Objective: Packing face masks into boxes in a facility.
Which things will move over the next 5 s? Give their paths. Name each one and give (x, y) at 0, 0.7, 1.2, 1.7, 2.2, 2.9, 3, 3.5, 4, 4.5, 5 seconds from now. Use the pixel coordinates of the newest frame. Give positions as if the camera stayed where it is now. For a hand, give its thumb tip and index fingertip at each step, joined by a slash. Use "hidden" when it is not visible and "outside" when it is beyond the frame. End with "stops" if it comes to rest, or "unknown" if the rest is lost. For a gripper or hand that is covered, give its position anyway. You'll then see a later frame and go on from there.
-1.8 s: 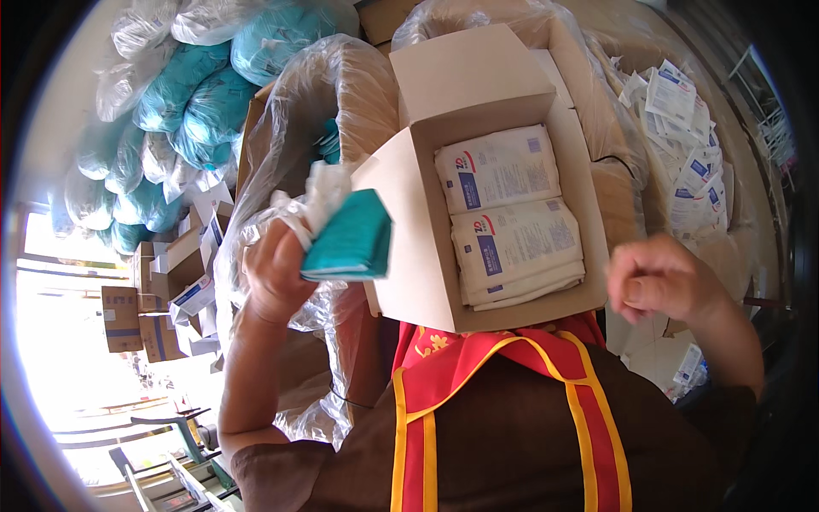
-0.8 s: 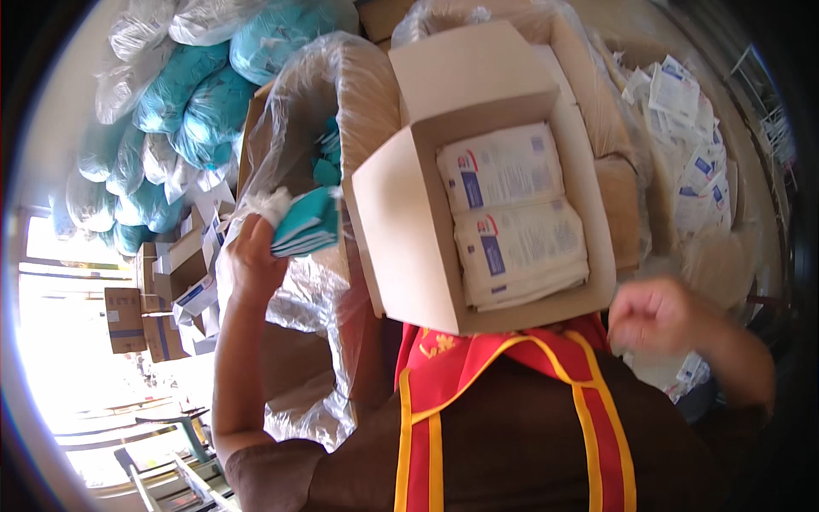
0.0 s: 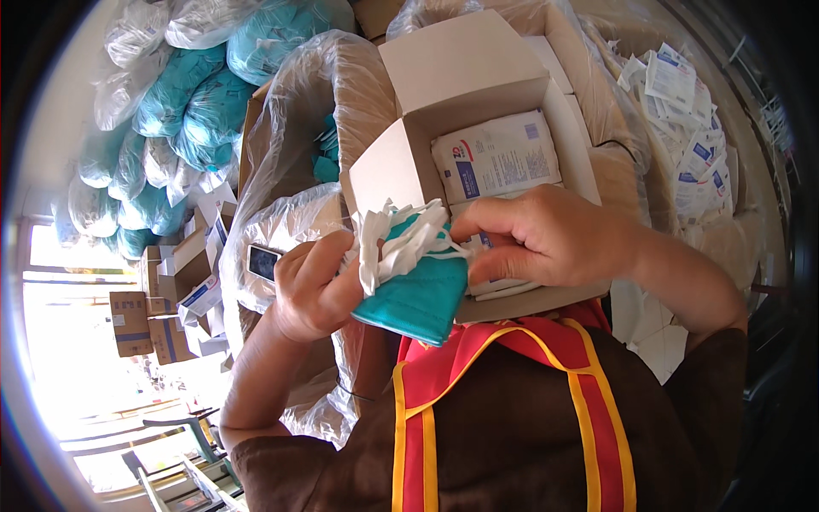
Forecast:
stack of teal face masks: (412, 292) (260, 201) (229, 127) (219, 95) (220, 72) (440, 306) (441, 287) (376, 241) (239, 192) (271, 257) (328, 246)
left hand: (383, 275)/(373, 248) (250, 213)/(237, 198) (199, 186)/(221, 126) (184, 118)/(248, 96) (197, 88)/(248, 95) (385, 279)/(399, 217) (384, 273)/(394, 238) (346, 239)/(338, 217) (240, 198)/(232, 183) (295, 236)/(315, 182) (342, 254)/(363, 190)
right hand: (474, 279)/(473, 251) (677, 239)/(674, 265) (459, 149)/(461, 183) (384, 170)/(393, 233) (383, 277)/(399, 289) (498, 237)/(514, 262) (498, 274)/(519, 285) (608, 310)/(616, 332) (667, 242)/(667, 274) (441, 242)/(439, 249) (419, 243)/(407, 219)

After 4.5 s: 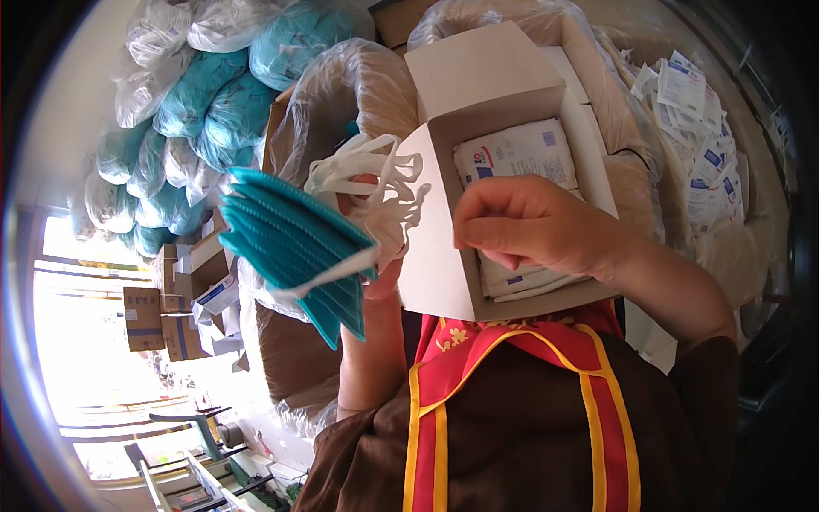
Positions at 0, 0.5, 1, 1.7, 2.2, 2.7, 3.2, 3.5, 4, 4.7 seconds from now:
stack of teal face masks: (299, 250) (356, 242) (471, 305) (464, 295) (284, 199) (406, 192) (509, 229) (511, 249) (552, 120) (529, 125)
left hand: (324, 231)/(345, 181) (370, 249)/(391, 190) (436, 291)/(448, 256) (428, 280)/(434, 250) (273, 219)/(260, 200) (395, 205)/(372, 175) (492, 225)/(470, 188) (509, 229)/(453, 147) (492, 227)/(497, 195) (473, 176)/(502, 142)
right hand: (466, 237)/(464, 244) (445, 240)/(433, 217) (515, 246)/(512, 229) (596, 306)/(608, 301) (706, 272)/(697, 283) (648, 312)/(640, 317) (629, 272)/(637, 208) (571, 241)/(543, 201) (574, 72)/(549, 45) (565, 78)/(514, 101)

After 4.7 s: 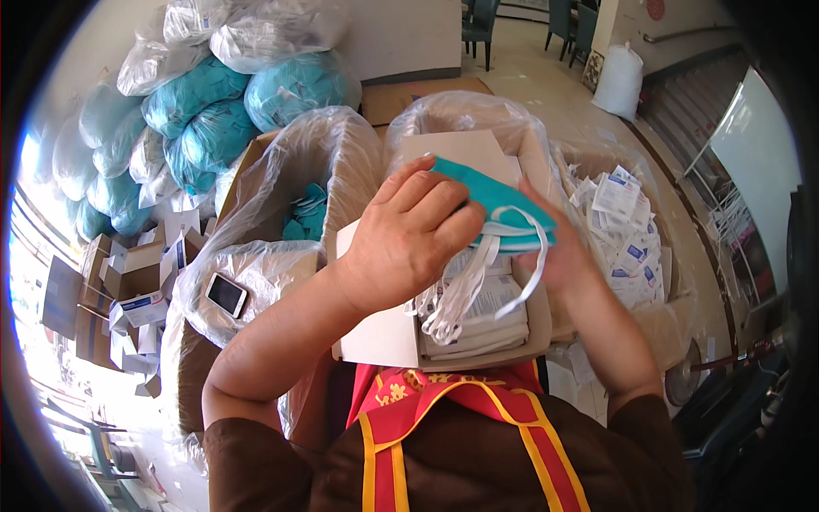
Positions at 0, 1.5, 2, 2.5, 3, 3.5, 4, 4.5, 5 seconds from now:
stack of teal face masks: (493, 207) (430, 215) (485, 307) (368, 264) (420, 229) (460, 378) (439, 211) (437, 256) (455, 379)
bunch of white elastic straps: hidden (451, 296) (488, 375) (593, 309) (473, 284) (552, 416) (508, 265) (502, 294) (571, 401)
left hand: (448, 236)/(477, 212) (416, 264)/(424, 253) (452, 360)/(467, 328) (347, 306)/(341, 283) (399, 272)/(402, 250) (417, 417)/(426, 403) (414, 260)/(416, 244) (417, 300)/(425, 270) (412, 424)/(417, 407)
right hand: (524, 179)/(482, 191) (467, 290)/(451, 274) (482, 418)/(476, 391) (585, 298)/(577, 308) (461, 315)/(455, 294) (551, 460)/(539, 428) (497, 263)/(480, 251) (482, 342)/(474, 292) (569, 452)/(545, 405)

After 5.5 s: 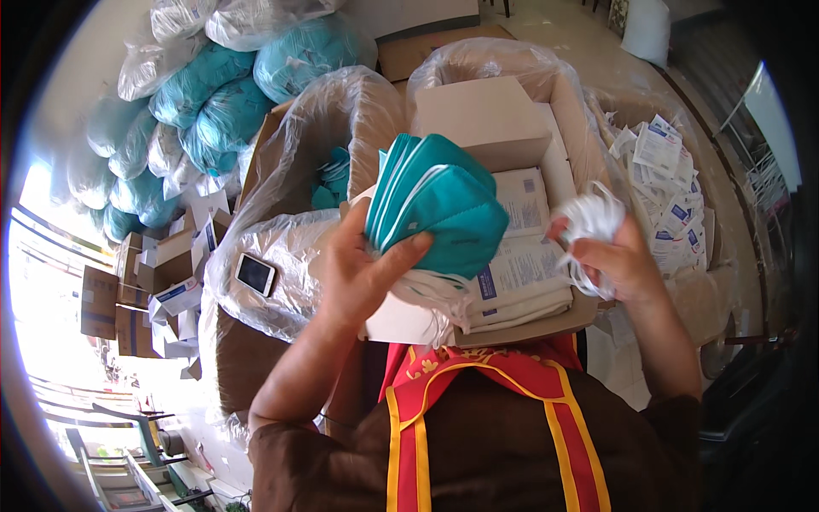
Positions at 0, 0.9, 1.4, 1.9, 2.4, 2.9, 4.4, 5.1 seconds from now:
stack of teal face masks: (438, 207) (516, 217) (486, 254) (449, 358) (455, 183) (529, 258) (472, 351) (471, 352)
bunch of white elastic straps: (590, 230) (553, 199) (547, 299) (605, 422) (531, 230) (511, 363) (588, 410) (640, 380)
left hand: (430, 233)/(414, 208) (473, 232)/(497, 217) (447, 268)/(465, 239) (395, 381)/(400, 370) (417, 227)/(421, 220) (479, 311)/(490, 278) (436, 387)/(442, 370) (437, 398)/(449, 369)
right hand: (570, 245)/(562, 228) (541, 175)/(504, 176) (528, 333)/(520, 280) (592, 463)/(566, 404) (525, 249)/(503, 230) (501, 398)/(486, 380) (576, 468)/(560, 421) (612, 445)/(586, 395)

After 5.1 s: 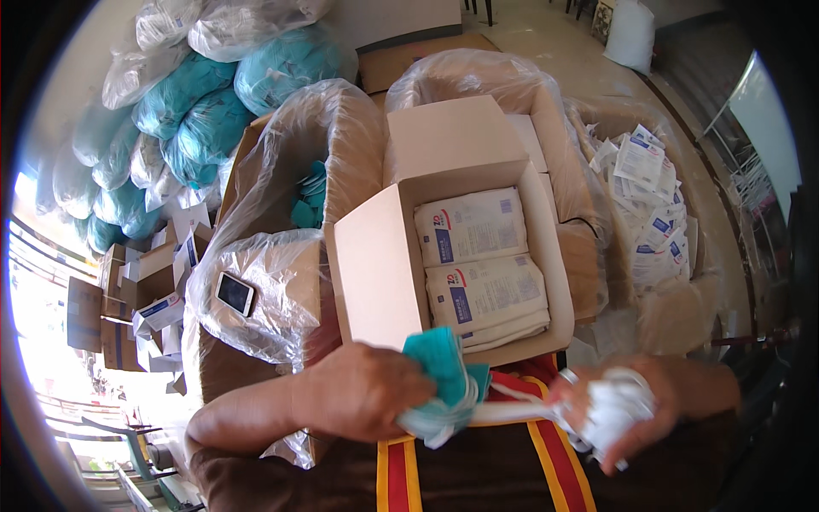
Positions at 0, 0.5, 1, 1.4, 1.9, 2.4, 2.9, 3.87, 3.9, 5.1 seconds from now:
stack of teal face masks: (443, 381) (445, 346) (446, 314) (406, 390) (381, 171) (396, 166) (438, 359) (309, 197) stops
bunch of white elastic straps: (612, 410) (467, 366) (507, 392) (617, 426) (509, 223) (485, 286) (537, 426) (490, 259) (477, 255) hidden
left hand: (411, 424)/(421, 397) (456, 372)/(448, 335) (421, 358)/(425, 332) (373, 418)/(382, 406) (360, 227)/(354, 223) (383, 215)/(375, 190) (407, 411)/(420, 392) (401, 251)/(369, 195) (454, 291)/(415, 208) (247, 316)/(236, 300)
right hand: (583, 471)/(556, 425) (457, 407)/(432, 360) (491, 448)/(499, 428) (610, 452)/(606, 412) (520, 221)/(494, 204) (469, 325)/(448, 271) (538, 479)/(507, 451) (516, 265)/(491, 237) (506, 262)/(478, 232) (469, 228)/(462, 208)

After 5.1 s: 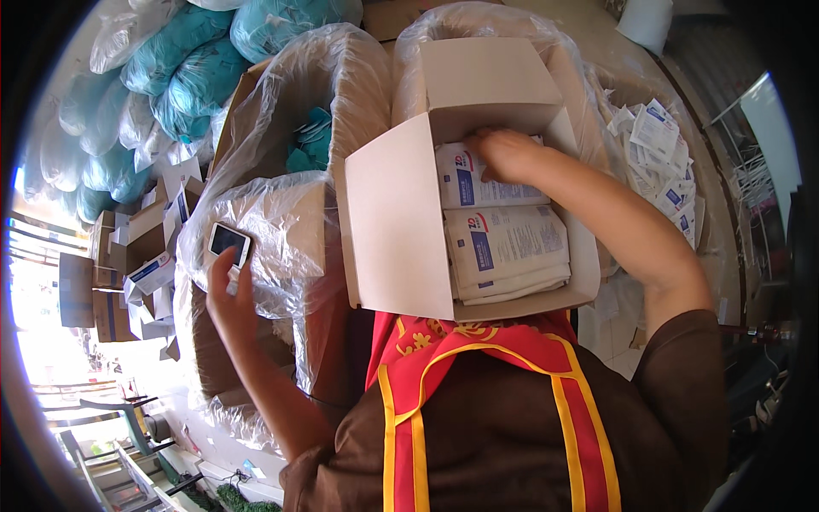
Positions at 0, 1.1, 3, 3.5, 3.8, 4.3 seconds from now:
white printed mask packet: (489, 177) (496, 179) (511, 225) hidden hidden hidden
white printed mask packet: (507, 243) (507, 243) (507, 243) (534, 256) (530, 271) (547, 270)
single teal face mask: hidden hidden (443, 194) (311, 231) (378, 290) (418, 306)
left hand: (243, 269)/(231, 252) (473, 230)/(461, 196) (393, 218)/(397, 194) (238, 202)/(250, 194) (383, 188)/(383, 220) (472, 240)/(467, 228)
right hand: (487, 175)/(479, 154) (484, 171)/(481, 153) (519, 197)/(529, 186) (498, 234)/(496, 215) (496, 247)/(492, 220) (522, 235)/(525, 215)

